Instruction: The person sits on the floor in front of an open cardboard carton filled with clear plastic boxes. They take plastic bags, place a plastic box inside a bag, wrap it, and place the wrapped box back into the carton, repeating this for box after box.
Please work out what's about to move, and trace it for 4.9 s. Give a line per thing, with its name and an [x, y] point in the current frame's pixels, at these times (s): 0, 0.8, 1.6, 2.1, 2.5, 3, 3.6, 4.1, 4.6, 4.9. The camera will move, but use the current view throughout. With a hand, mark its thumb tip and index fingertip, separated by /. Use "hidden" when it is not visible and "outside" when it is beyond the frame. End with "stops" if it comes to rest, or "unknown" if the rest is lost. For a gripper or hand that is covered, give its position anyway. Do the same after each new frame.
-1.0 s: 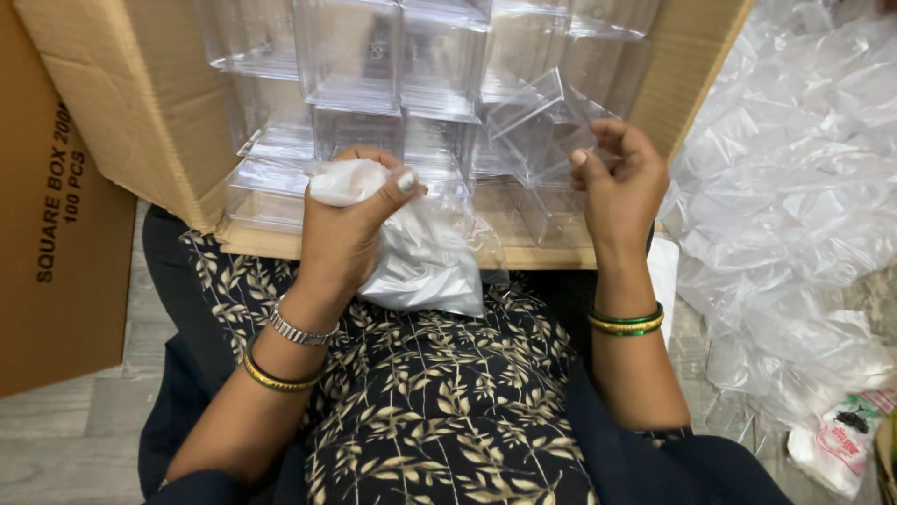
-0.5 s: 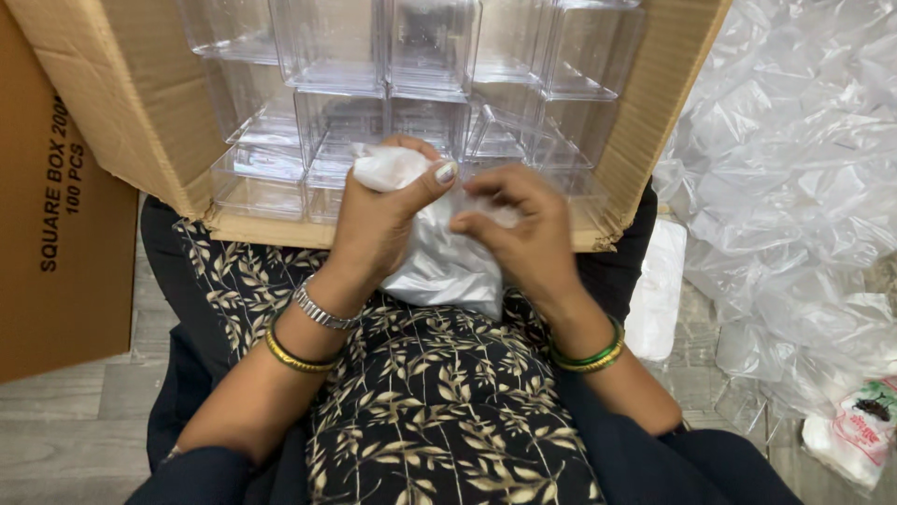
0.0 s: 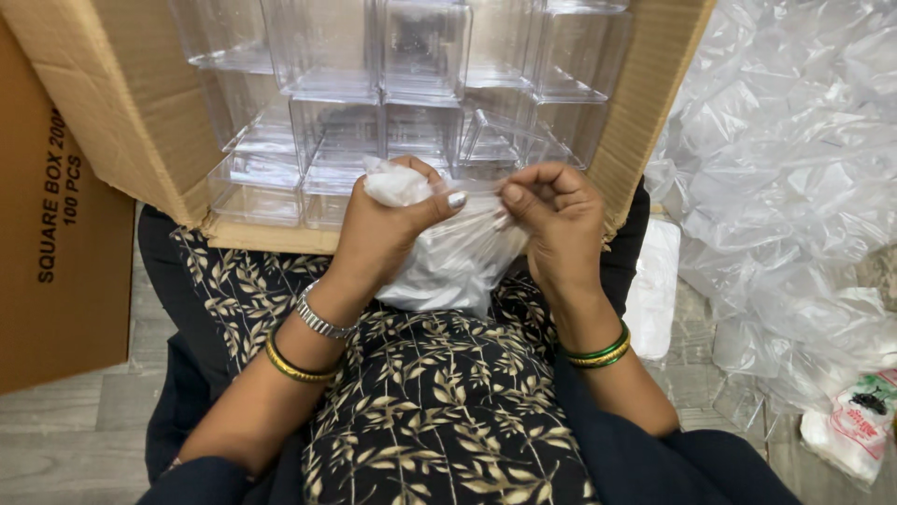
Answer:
bunch of plastic bags: [435, 255] [444, 251] [445, 269] [452, 287] [424, 245] [429, 236] [381, 242] [371, 249] [405, 262] [404, 267]
clear plastic box: [502, 140] [517, 144] [531, 215] [548, 272] [713, 203] hidden hidden hidden hidden hidden
single clear plastic bag: [479, 224] [495, 197] [510, 237] [541, 286] [712, 203] hidden hidden hidden hidden hidden
clear plastic box: [423, 56] [423, 56] [423, 56] [423, 56] [423, 56] [423, 56] [411, 138] [329, 151] [396, 183] [416, 180]
left hand: [456, 202]/[439, 193] [471, 150]/[453, 144] [471, 174]/[488, 174] [501, 211]/[496, 214] [431, 155]/[426, 162] [422, 163]/[434, 148] [326, 153]/[359, 130] [263, 152]/[341, 125] [334, 151]/[394, 136] [396, 174]/[392, 131]
right hand: [513, 190]/[518, 181] [545, 158]/[559, 119] [583, 172]/[544, 143] [552, 222]/[505, 217] [739, 209]/[742, 205] [660, 79]/[669, 69] [456, 84]/[444, 83] [442, 78]/outside [435, 205]/[439, 163] [452, 233]/[481, 127]

